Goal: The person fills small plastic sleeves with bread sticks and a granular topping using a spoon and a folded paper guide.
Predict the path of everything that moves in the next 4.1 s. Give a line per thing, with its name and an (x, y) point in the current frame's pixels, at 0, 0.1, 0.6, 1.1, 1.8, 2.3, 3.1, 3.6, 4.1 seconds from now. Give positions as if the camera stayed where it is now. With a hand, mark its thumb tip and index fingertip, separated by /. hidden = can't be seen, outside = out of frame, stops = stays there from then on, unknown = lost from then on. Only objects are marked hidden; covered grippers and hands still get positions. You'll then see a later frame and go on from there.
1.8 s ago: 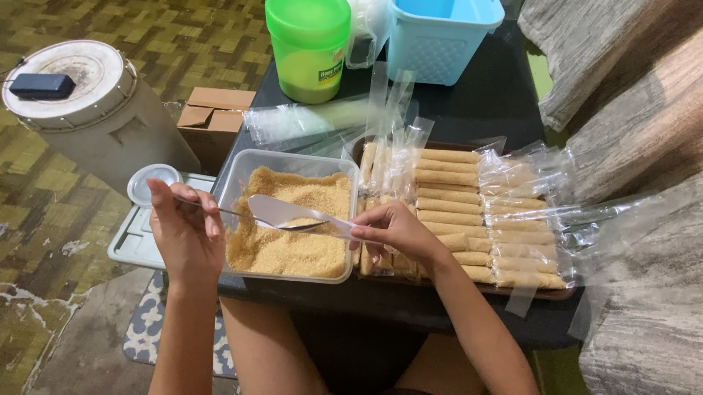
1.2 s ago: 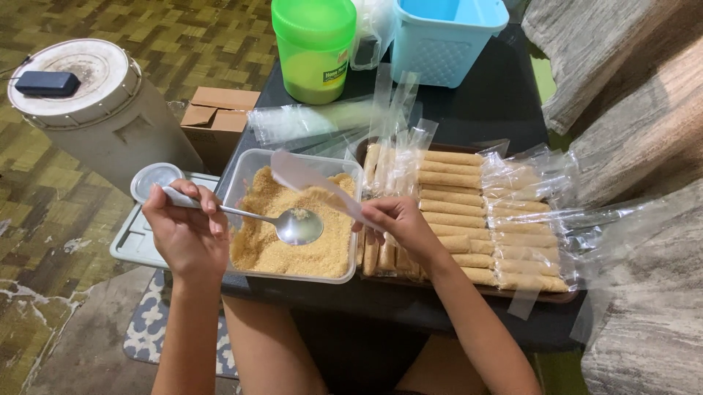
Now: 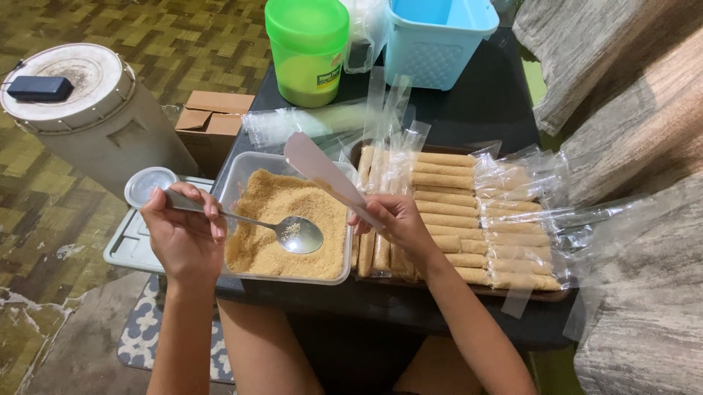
metal spoon: (244, 219) (244, 219) (243, 219) (243, 220) (246, 220) (246, 216) (268, 212) (259, 214) (246, 214)
folded white paper funnel: (330, 178) (331, 178) (401, 125) (536, 74) (461, 154) (488, 135) (613, 90) (357, 139) (311, 210)
narrow clear plastic sleeve: hidden hidden (425, 228) (447, 210) (458, 220) (454, 218) (459, 212) (435, 249) (409, 252)
left hand: (155, 192)/(191, 195) (155, 194)/(192, 194) (161, 190)/(196, 200) (164, 191)/(198, 200) (165, 190)/(200, 200) (162, 188)/(203, 198) (213, 186)/(247, 193) (177, 180)/(225, 187) (138, 195)/(189, 195)
right hand: (368, 202)/(354, 211) (367, 202)/(353, 215) (414, 174)/(399, 174) (508, 138)/(487, 134) (464, 186)/(465, 180) (473, 173)/(468, 160) (567, 138)/(539, 119) (378, 176)/(382, 190) (345, 229)/(347, 231)

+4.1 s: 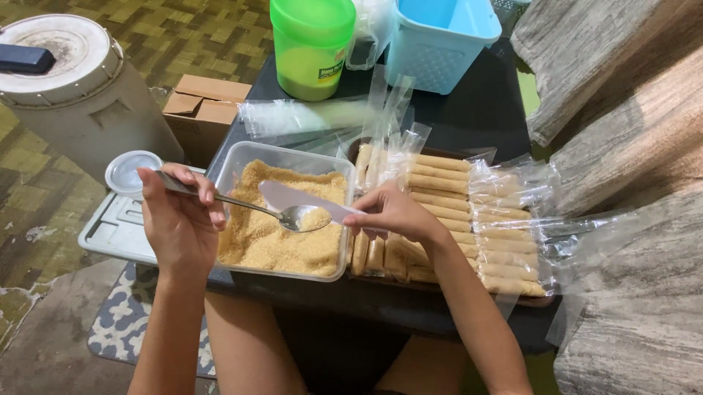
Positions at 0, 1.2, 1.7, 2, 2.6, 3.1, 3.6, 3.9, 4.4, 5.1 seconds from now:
metal spoon: (246, 204) (243, 203) (243, 205) (243, 206) (243, 205) (245, 206) (256, 207) stops
folded white paper funnel: (312, 204) (332, 161) (350, 147) (363, 147) (590, 78) (477, 156) (508, 161) (557, 156) (681, 225) (470, 212)
narrow clear plastic sleeve: (409, 251) (407, 247) (399, 239) (413, 247) (446, 195) (453, 212) (453, 213) (457, 224) (468, 224) (452, 226)
left hand: (134, 177)/(188, 181) (145, 175)/(187, 186) (150, 175)/(187, 185) (160, 175)/(193, 192) (160, 175)/(194, 191) (161, 173)/(196, 192) (197, 176)/(228, 190) stops
right hand: (345, 225)/(347, 228) (353, 193)/(352, 199) (363, 189)/(358, 186) (372, 198)/(364, 193) (512, 143)/(506, 124) (465, 200)/(475, 183) (470, 181)/(472, 193) (503, 167)/(498, 182) (604, 222)/(580, 242) (465, 233)/(466, 208)

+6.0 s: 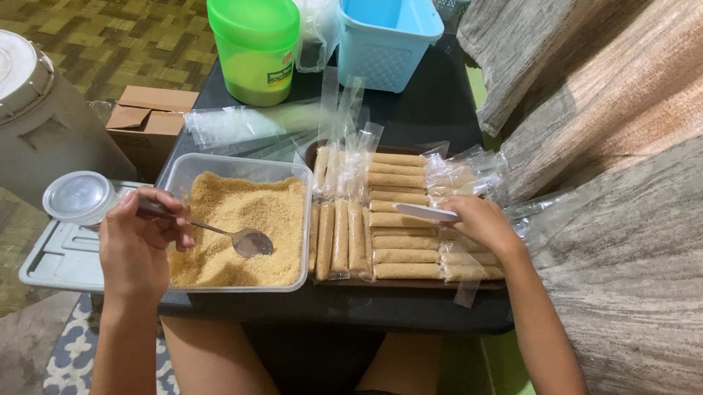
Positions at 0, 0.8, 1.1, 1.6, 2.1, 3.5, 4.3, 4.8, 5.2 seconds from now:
metal spoon: (205, 227) (213, 226) (213, 225) (212, 226) (217, 213) (208, 231) stops
folded white paper funnel: (426, 213) (429, 194) (444, 154) (427, 173) (410, 174) (368, 157) (365, 168) (362, 170) (359, 171)
narrow clear plastic sleeve: (412, 222) (410, 213) (413, 182) (408, 192) (403, 190) (409, 183) stops
left hand: (134, 193)/(175, 209) (132, 199)/(171, 210) (133, 197)/(171, 211) (134, 197)/(173, 212) (158, 193)/(203, 213) (264, 159)/(253, 145) (271, 134)/(267, 130) (266, 130)/(264, 129) (258, 111)/(249, 128)
right hand: (450, 227)/(438, 217) (450, 209)/(441, 208) (440, 175)/(448, 168) (430, 200)/(435, 188) (419, 199)/(420, 183) (343, 183)/(339, 180) (339, 186)/(334, 185) (339, 188)/(333, 187) (336, 192)/(328, 190)

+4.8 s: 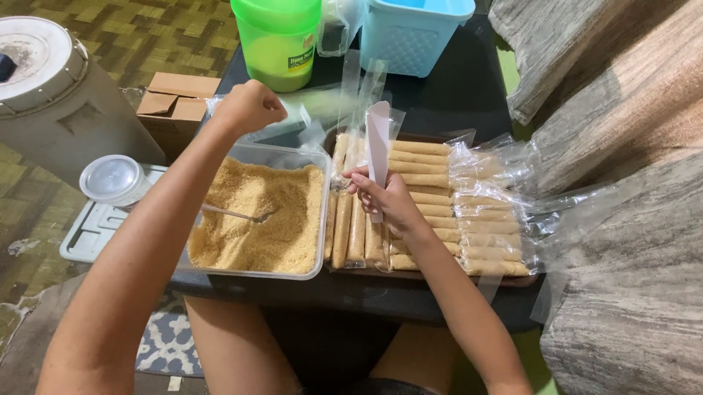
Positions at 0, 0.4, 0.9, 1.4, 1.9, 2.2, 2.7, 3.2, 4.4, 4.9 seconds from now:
folded white paper funnel: (378, 156) (374, 157) (375, 158) (385, 161) (400, 161) (394, 169) (215, 169) (233, 232) (273, 251) (280, 213)
narrow clear plastic sleeve: (299, 121) (294, 116) (288, 108) (356, 157) (366, 159) (361, 169) (367, 172) (372, 167) (372, 176) (381, 180)
left hand: (283, 114)/(281, 113) (274, 94)/(265, 112) (264, 93)/(284, 113) (343, 183)/(353, 161) (352, 171)/(349, 158) (379, 189)/(380, 180) (233, 176)/(249, 174) (232, 238)/(237, 232) (279, 255)/(273, 253) (278, 222)/(292, 212)
right hand: (353, 174)/(348, 173) (351, 178)/(343, 176) (351, 178)/(341, 178) (348, 201)/(337, 186) (360, 180)/(354, 185) (347, 187)/(352, 194) (368, 178)/(366, 186) (375, 176)/(366, 182) (373, 178)/(363, 193) (364, 195)/(356, 189)

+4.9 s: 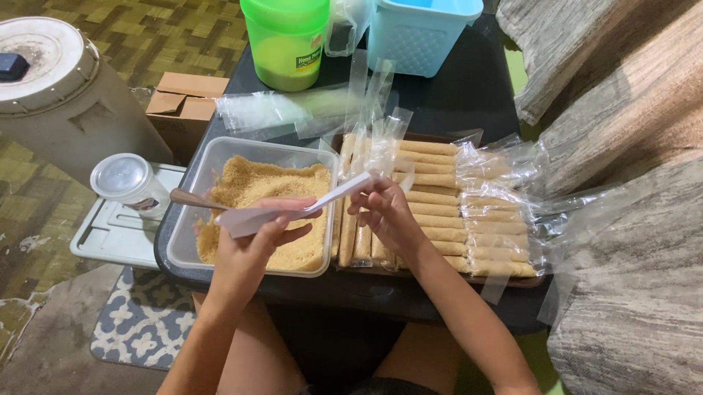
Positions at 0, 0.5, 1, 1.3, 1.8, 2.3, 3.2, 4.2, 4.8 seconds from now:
folded white paper funnel: (292, 210) (308, 200) (327, 196) (332, 205) (320, 227) (313, 209) (305, 204) (301, 194) (305, 182)
narrow clear plastic sleeve: (390, 178) (400, 186) (411, 181) (411, 183) (403, 197) (391, 193) hidden hidden hidden
left hand: (290, 217)/(303, 208) (294, 207)/(296, 202) (248, 225)/(241, 188) (126, 217)/(139, 239) (300, 251)/(289, 212) (319, 207)/(333, 201) (317, 216)/(309, 203) (241, 156)/(232, 159) (181, 191)/(183, 167)
right hand: (373, 193)/(365, 187) (366, 192)/(356, 179) (374, 188)/(370, 160) (375, 186)/(374, 154) (355, 215)/(355, 190) (407, 187)/(384, 154) (336, 204)/(330, 206) (348, 198)/(341, 189) (345, 195)/(337, 190)

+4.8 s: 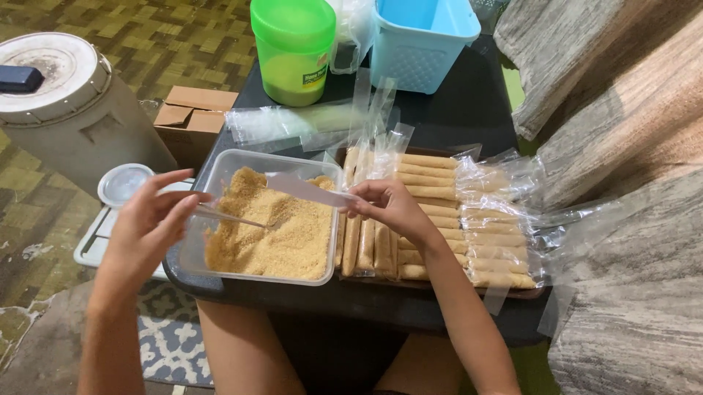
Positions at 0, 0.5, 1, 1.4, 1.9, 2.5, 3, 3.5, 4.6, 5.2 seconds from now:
metal spoon: (231, 217) (277, 190) (258, 179) (255, 172) (251, 175) (247, 174) (253, 176) (251, 175) (261, 178) (238, 178)
folded white paper funnel: (311, 192) (324, 159) (316, 178) (311, 189) (310, 190) (313, 182) (331, 155) (339, 155) (311, 196) (310, 191)
left hand: (193, 200)/(195, 177) (280, 160)/(292, 153) (186, 130)/(211, 125) (188, 124)/(210, 123) (181, 122)/(204, 126) (159, 127)/(189, 120) (169, 136)/(199, 121) (157, 135)/(188, 119) (189, 123)/(212, 136) (150, 135)/(174, 142)
right hand: (349, 205)/(341, 200) (360, 186)/(345, 176) (352, 202)/(342, 201) (352, 211)/(339, 204) (351, 210)/(337, 202) (355, 207)/(341, 202) (361, 196)/(350, 184) (361, 196)/(351, 183) (348, 225)/(335, 213) (347, 223)/(334, 212)

